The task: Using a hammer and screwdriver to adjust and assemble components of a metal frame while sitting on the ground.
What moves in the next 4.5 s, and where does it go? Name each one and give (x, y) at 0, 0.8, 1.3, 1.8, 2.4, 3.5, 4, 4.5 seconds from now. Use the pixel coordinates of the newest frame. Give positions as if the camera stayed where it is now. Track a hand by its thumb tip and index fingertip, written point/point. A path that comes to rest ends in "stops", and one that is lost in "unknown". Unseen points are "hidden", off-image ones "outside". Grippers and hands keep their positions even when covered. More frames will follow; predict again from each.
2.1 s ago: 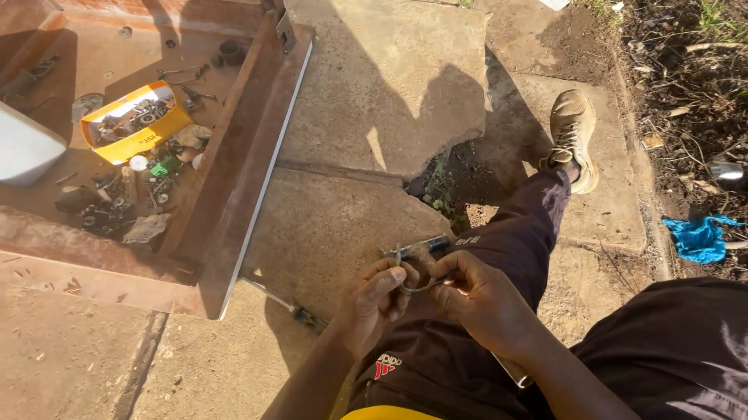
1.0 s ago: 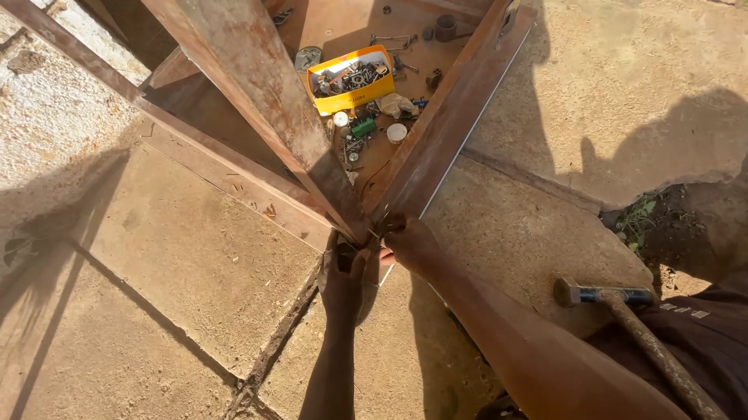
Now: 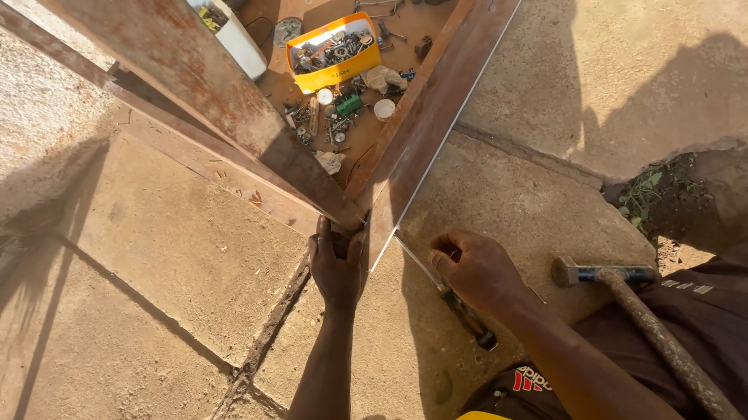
small metal bracket: (354, 236) (352, 238) (349, 237) (348, 231) (382, 268) (513, 219) (591, 221) (626, 225)
metal hammer with bolt head: (637, 312) (636, 311) (629, 305) (631, 303) (742, 298) (671, 279) (746, 308) outside
left hand: (368, 236)/(326, 218) (359, 241)/(314, 223) (359, 239)/(335, 233) (358, 238)/(339, 229) (390, 264)/(385, 263) (529, 227)/(514, 217) (596, 228)/(593, 217) (624, 208)/(659, 215)
right hand: (441, 254)/(437, 250) (618, 322)/(633, 321) (614, 315)/(636, 332) (616, 313)/(635, 317) (705, 308)/(739, 279) (644, 266)/(654, 257) (730, 287)/(736, 280) outside

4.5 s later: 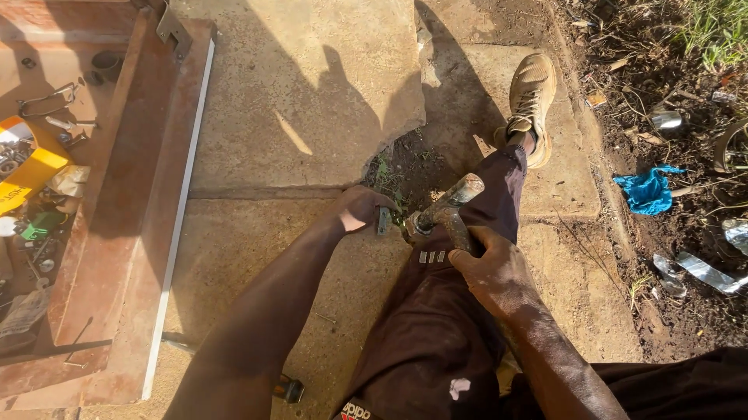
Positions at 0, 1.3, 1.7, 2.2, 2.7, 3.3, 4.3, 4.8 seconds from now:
small metal bracket: (382, 218) (389, 231) (388, 236) (383, 241) (375, 233) (367, 224) (305, 231) outside
metal hammer with bolt head: (467, 245) (417, 241) (403, 238) (417, 247) (396, 257) (378, 335) (370, 347) (370, 347)
left hand: (373, 205)/(398, 199) (397, 211)/(388, 212) (399, 207)/(391, 208) (388, 215)/(384, 217) (381, 213)/(379, 214) (365, 217)/(373, 215) (304, 229)/(304, 218) (78, 419)/(66, 404)
right hand: (457, 256)/(464, 235) (400, 241)/(414, 227) (387, 241)/(400, 219) (392, 256)/(401, 240) (377, 247)/(387, 234) (354, 352)/(352, 332) (393, 258)/(388, 259) (390, 255)/(390, 266)

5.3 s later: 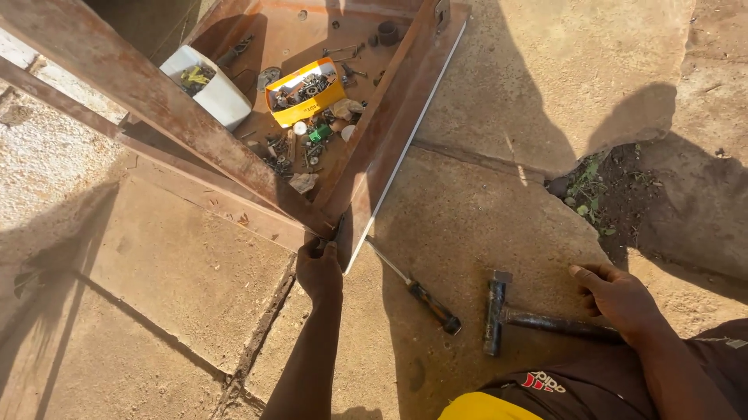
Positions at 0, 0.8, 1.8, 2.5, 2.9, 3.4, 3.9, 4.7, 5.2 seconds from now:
metal hammer with bolt head: (538, 321) (538, 321) (538, 321) (538, 321) (538, 321) (538, 321) (538, 321) (532, 283) (513, 272)
left hand: (331, 243)/(321, 239) (336, 237)/(326, 244) (331, 237)/(311, 234) (334, 240)/(318, 239) (343, 233)/(318, 239) (342, 230)/(316, 238) stops
right hand: (580, 271)/(574, 276) (581, 277)/(575, 283) (579, 279)/(574, 284) (579, 281)/(572, 286) (581, 280)/(575, 286) (581, 281)/(574, 286) (546, 302)/(548, 292) (522, 290)/(526, 270) (436, 316)/(449, 293)

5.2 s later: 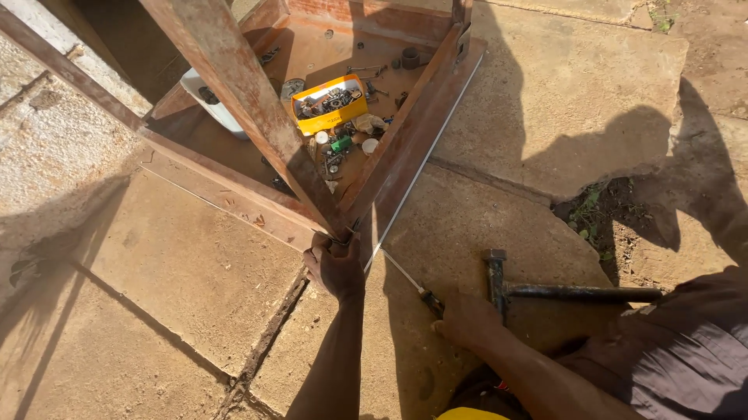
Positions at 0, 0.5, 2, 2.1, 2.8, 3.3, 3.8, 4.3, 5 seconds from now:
screwdriver with black and orange handle: (425, 294) (419, 264) (411, 271) (411, 270) (410, 272) (409, 273) (408, 272) (405, 270) (407, 286)
right hand: (441, 328)/(453, 306) (436, 291)/(438, 299) (433, 297)/(434, 296) (434, 297)/(435, 297) (431, 305)/(431, 268) (431, 308)/(430, 271) (428, 305)/(427, 266) (424, 303)/(423, 268) (421, 301)/(420, 299)

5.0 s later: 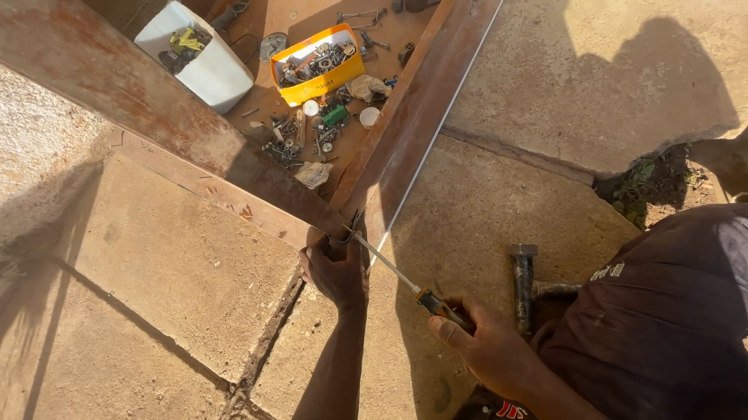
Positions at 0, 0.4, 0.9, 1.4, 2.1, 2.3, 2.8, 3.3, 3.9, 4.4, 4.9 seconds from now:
small metal bracket: (346, 237) (351, 227) (352, 230) (353, 236) (363, 215) (355, 225) (364, 212) (355, 222) (346, 232) (340, 230) (342, 236)
screwdriver with black and orange handle: (422, 294) (420, 288) (406, 325) (413, 342) (429, 309) (418, 296) (425, 290) (426, 284) (419, 297) (428, 286) (461, 286)
left hand: (354, 232)/(335, 238) (354, 226)/(338, 244) (354, 240)/(311, 232) (347, 250)/(313, 241) (362, 222)/(328, 216) (360, 228)/(324, 227) (370, 216)/(338, 216) (360, 227)/(332, 233) (354, 238)/(322, 244) (353, 230)/(325, 236) (357, 233)/(332, 241)
right hand: (439, 314)/(437, 306) (430, 310)/(443, 287) (420, 355)/(412, 344) (421, 348)/(422, 318) (464, 307)/(437, 336) (436, 320)/(431, 319) (451, 285)/(428, 316) (441, 295)/(443, 296) (433, 312)/(431, 305) (445, 299)/(431, 294) (478, 300)/(467, 303)

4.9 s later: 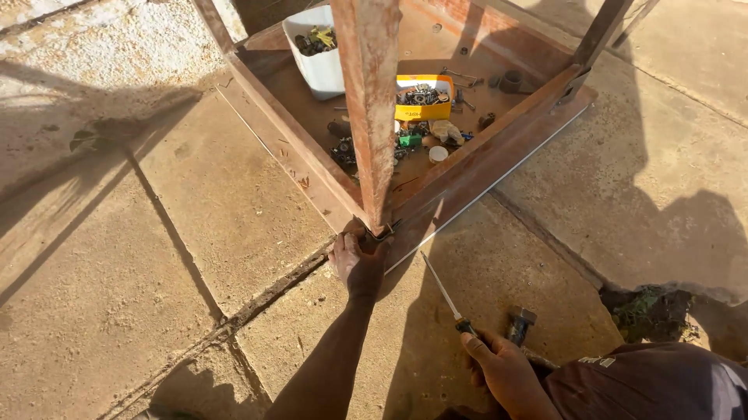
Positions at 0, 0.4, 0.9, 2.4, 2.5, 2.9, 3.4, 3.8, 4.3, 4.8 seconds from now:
small metal bracket: (378, 237) (379, 235) (379, 238) (374, 236) (375, 235) (376, 238) (374, 236) (373, 234) (364, 238) (365, 227)
screwdriver with black and orange handle: (460, 321) (461, 320) (454, 315) (443, 313) (442, 311) (443, 315) (443, 315) (445, 312) (462, 299) (463, 298)
left hand: (391, 240)/(368, 237) (391, 240)/(370, 234) (384, 244)/(365, 234) (382, 244)/(368, 239) (382, 243)/(368, 238) (383, 246)/(367, 228) (381, 245)/(370, 236) (382, 245)/(351, 234) (373, 244)/(357, 238) (373, 238)/(358, 233)
right hand: (471, 337)/(459, 338) (467, 345)/(471, 338) (461, 344)/(476, 322) (448, 338)/(462, 335) (446, 337)/(463, 335) (447, 337)/(463, 338) (447, 343)/(463, 333) (448, 338)/(466, 330) (461, 324)/(477, 311) (495, 304)/(493, 304)

